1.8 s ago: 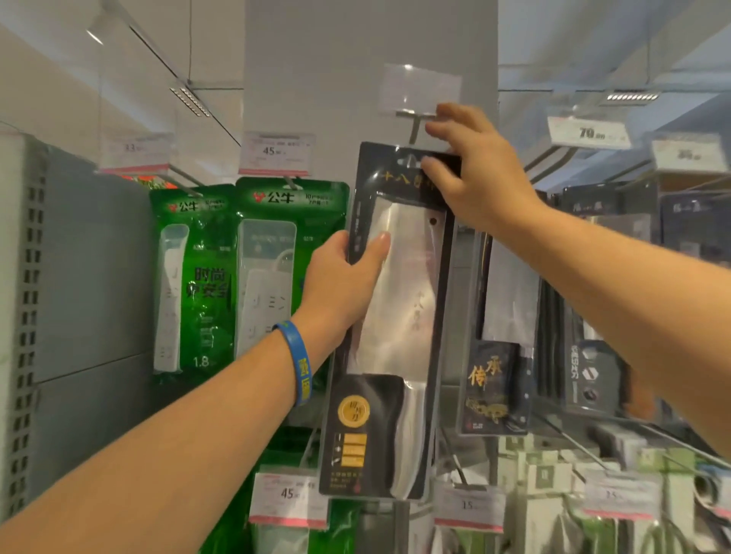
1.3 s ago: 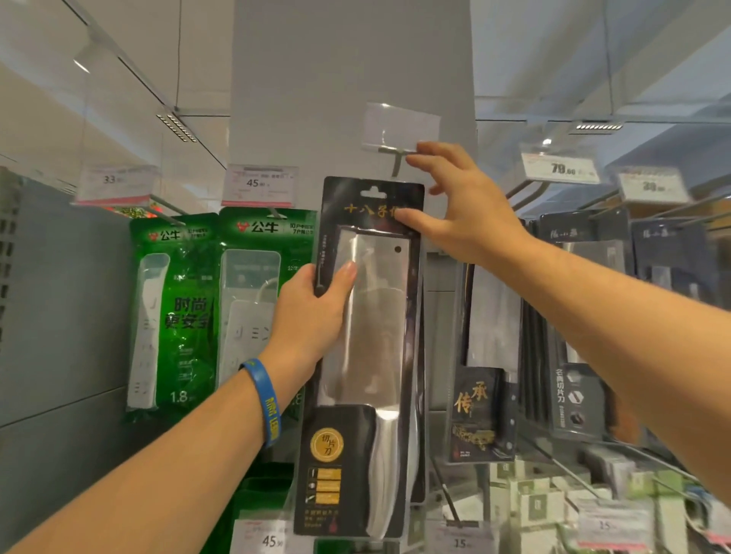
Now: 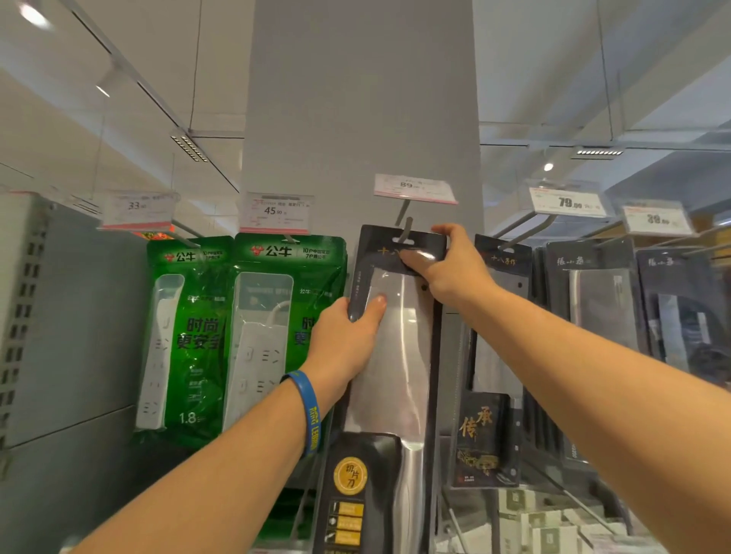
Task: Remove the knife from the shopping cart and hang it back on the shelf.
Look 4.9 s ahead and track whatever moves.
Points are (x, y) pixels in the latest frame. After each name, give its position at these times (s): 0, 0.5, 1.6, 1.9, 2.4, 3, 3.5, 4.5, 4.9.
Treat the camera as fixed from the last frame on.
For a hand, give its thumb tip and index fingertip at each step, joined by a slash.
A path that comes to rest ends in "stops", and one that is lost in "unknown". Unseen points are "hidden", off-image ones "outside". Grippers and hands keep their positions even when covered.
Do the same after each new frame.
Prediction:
packaged cleaver with steel handle: (388, 400) (393, 380) (401, 373) stops
left hand: (381, 293)/(376, 307) (385, 299)/(372, 308) (392, 531)/(386, 509) outside unknown
right hand: (404, 250)/(431, 226) (400, 257)/(432, 228) (479, 518)/(478, 507) outside unknown

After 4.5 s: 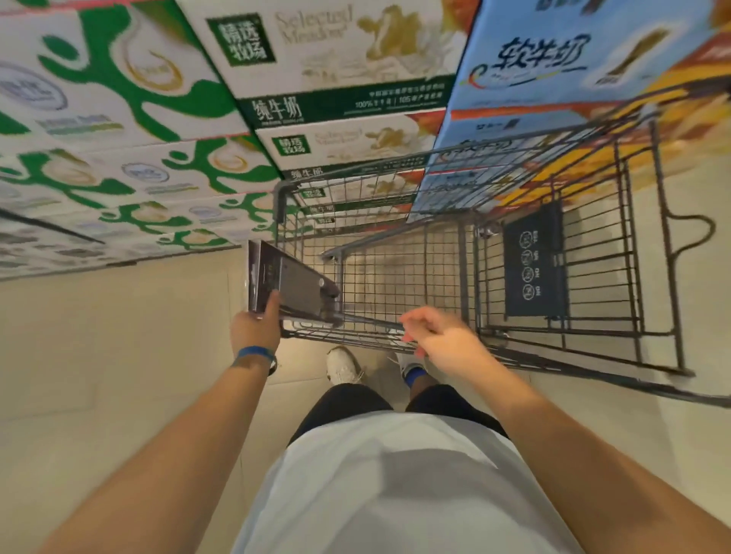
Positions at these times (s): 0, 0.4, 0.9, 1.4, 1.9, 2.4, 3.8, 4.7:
packaged cleaver with black handle: (288, 288) (330, 250) (332, 194) (430, 190) (626, 311) outside hidden hidden
packaged cleaver with black handle: (300, 286) (347, 247) (385, 175) (637, 233) outside outside hidden hidden
left hand: (276, 291)/(269, 332) (319, 219)/(311, 251) (286, 101)/(346, 114) (426, 121)/(426, 146) (687, 299)/(707, 284) outside unknown
right hand: (403, 320)/(400, 317) (394, 288)/(434, 219) (393, 165)/(401, 148) (719, 184)/(700, 194) outside unknown

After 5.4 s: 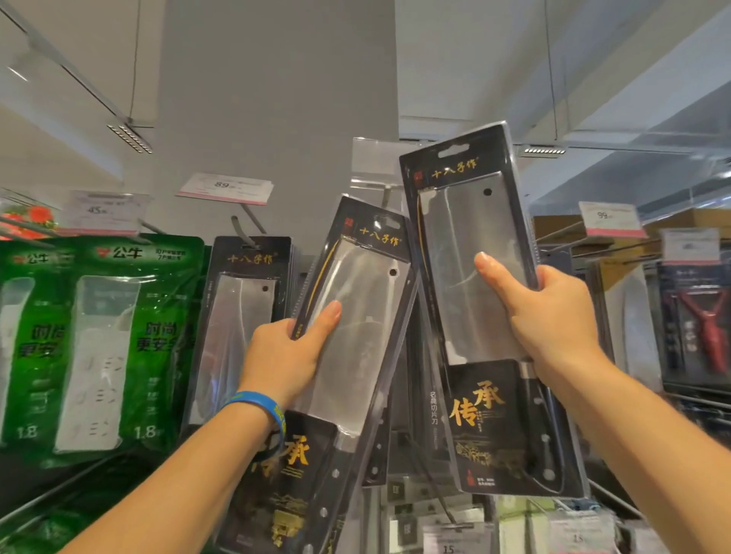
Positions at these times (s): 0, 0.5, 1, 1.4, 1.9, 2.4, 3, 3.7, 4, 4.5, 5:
packaged cleaver with black handle: (326, 377) (340, 377) (341, 374) (327, 372) (320, 374) (357, 366) (337, 365) stops
packaged cleaver with black handle: (491, 311) (504, 321) (503, 327) (500, 333) (494, 340) (483, 349) (462, 397) (410, 377) (407, 390) (379, 416) (409, 376)
clear price tag holder marked 79: (386, 162) (396, 162) (396, 160) (389, 161) (384, 163) (384, 163) (390, 197) (394, 178) (399, 182) stops
left hand: (338, 303)/(301, 348) (348, 307)/(309, 352) (349, 305)/(313, 356) (331, 293)/(300, 350) (330, 292)/(310, 344) (353, 311)/(328, 339) (389, 204)/(383, 163) (380, 178)/(371, 180) (380, 182)/(373, 185) stops
right hand: (482, 255)/(514, 301) (493, 257)/(521, 285) (492, 261)/(516, 278) (493, 263)/(512, 276) (489, 267)/(501, 288) (478, 280)/(499, 292) (456, 335)/(469, 360) (410, 335)/(419, 358) (414, 351)/(436, 395) (387, 369)/(415, 409) (419, 322)/(459, 375)

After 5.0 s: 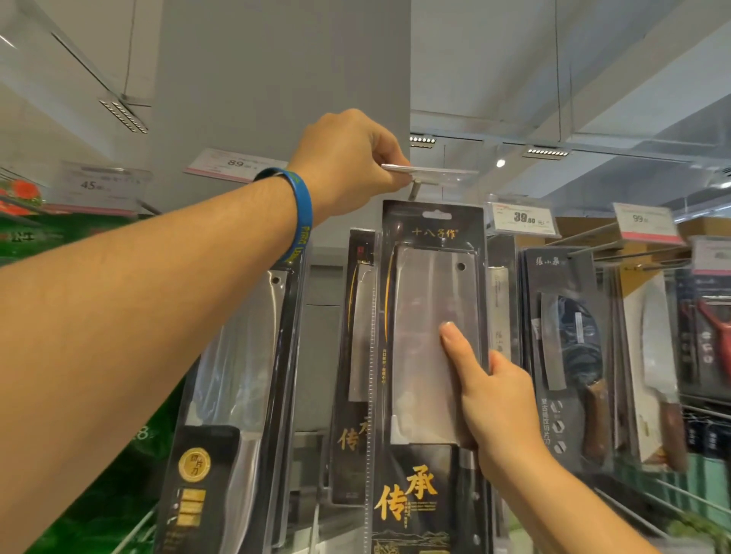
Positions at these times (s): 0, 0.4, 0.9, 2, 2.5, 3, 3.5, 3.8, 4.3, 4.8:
packaged cleaver with steel handle: (228, 394) (228, 394) (228, 394) (228, 394) (228, 394) (228, 394) (238, 388) (244, 380) (269, 396) (296, 395)
packaged cleaver with black handle: (432, 383) (426, 386) (426, 377) (392, 386) (387, 374) (390, 368) (383, 369) stops
clear price tag holder marked 79: (429, 172) (426, 172) (426, 173) (425, 181) (421, 192) stops
left hand: (409, 167)/(404, 171) (408, 169)/(402, 173) (410, 168)/(405, 170) (408, 174)/(407, 171) (366, 260)/(381, 209) (262, 326)/(244, 281) (210, 319)/(196, 310) (219, 311)/(201, 312) (271, 317)/(195, 311) (268, 317)/(216, 320)
right hand: (448, 325)/(487, 383) (431, 336)/(457, 386) (441, 324)/(475, 377) (396, 315)/(418, 338) (393, 322)/(418, 340) (402, 340)/(442, 317) (282, 320)/(299, 309) (255, 331)/(267, 311) (250, 333)/(259, 317) (291, 316)/(272, 315)

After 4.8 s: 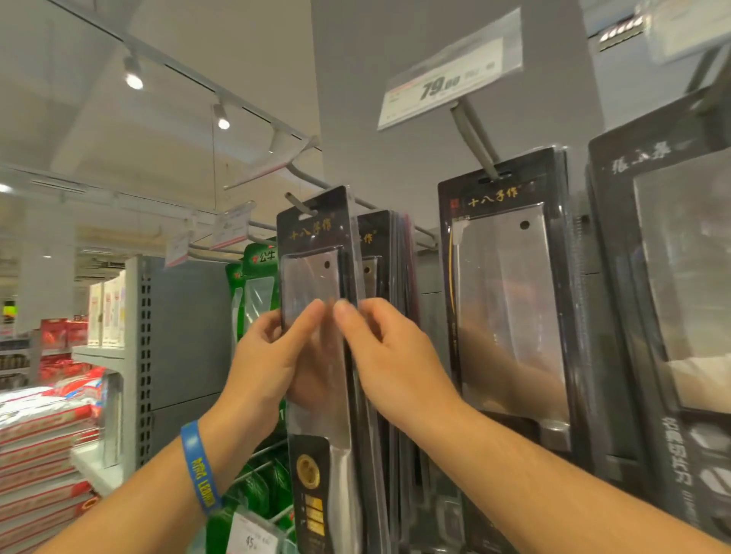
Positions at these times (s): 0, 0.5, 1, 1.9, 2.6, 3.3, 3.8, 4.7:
left hand: (320, 307)/(311, 315) (275, 282)/(323, 316) (350, 326)/(270, 255) (370, 328)/(293, 256) (365, 329)/(296, 259) (362, 330)/(290, 263) (365, 327)/(290, 264) (364, 323)/(290, 266)
right hand: (342, 304)/(341, 305) (383, 308)/(396, 288) (358, 319)/(376, 302) (359, 305)/(370, 295) (353, 311)/(366, 312) (352, 303)/(362, 305) (383, 298)/(400, 289) (408, 283)/(393, 286)

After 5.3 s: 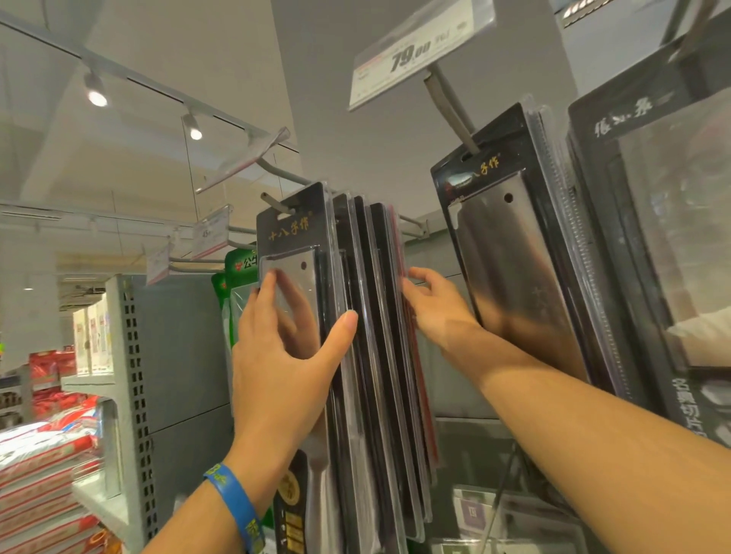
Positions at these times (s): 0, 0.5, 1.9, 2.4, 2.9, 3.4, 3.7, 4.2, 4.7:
left hand: (349, 319)/(270, 266) (353, 318)/(275, 264) (358, 317)/(275, 268) (379, 338)/(276, 274) (386, 355)/(279, 282) (383, 359)/(271, 282) (361, 354)/(275, 294) (348, 509)/(349, 490) (503, 548)/(480, 512)
right hand: (398, 281)/(401, 270) (403, 283)/(405, 287) (381, 284)/(382, 249) (410, 267)/(408, 271) (388, 287)/(387, 304) (419, 274)/(409, 284) (422, 271)/(407, 273) (469, 470)/(428, 465) (630, 545)/(595, 539)

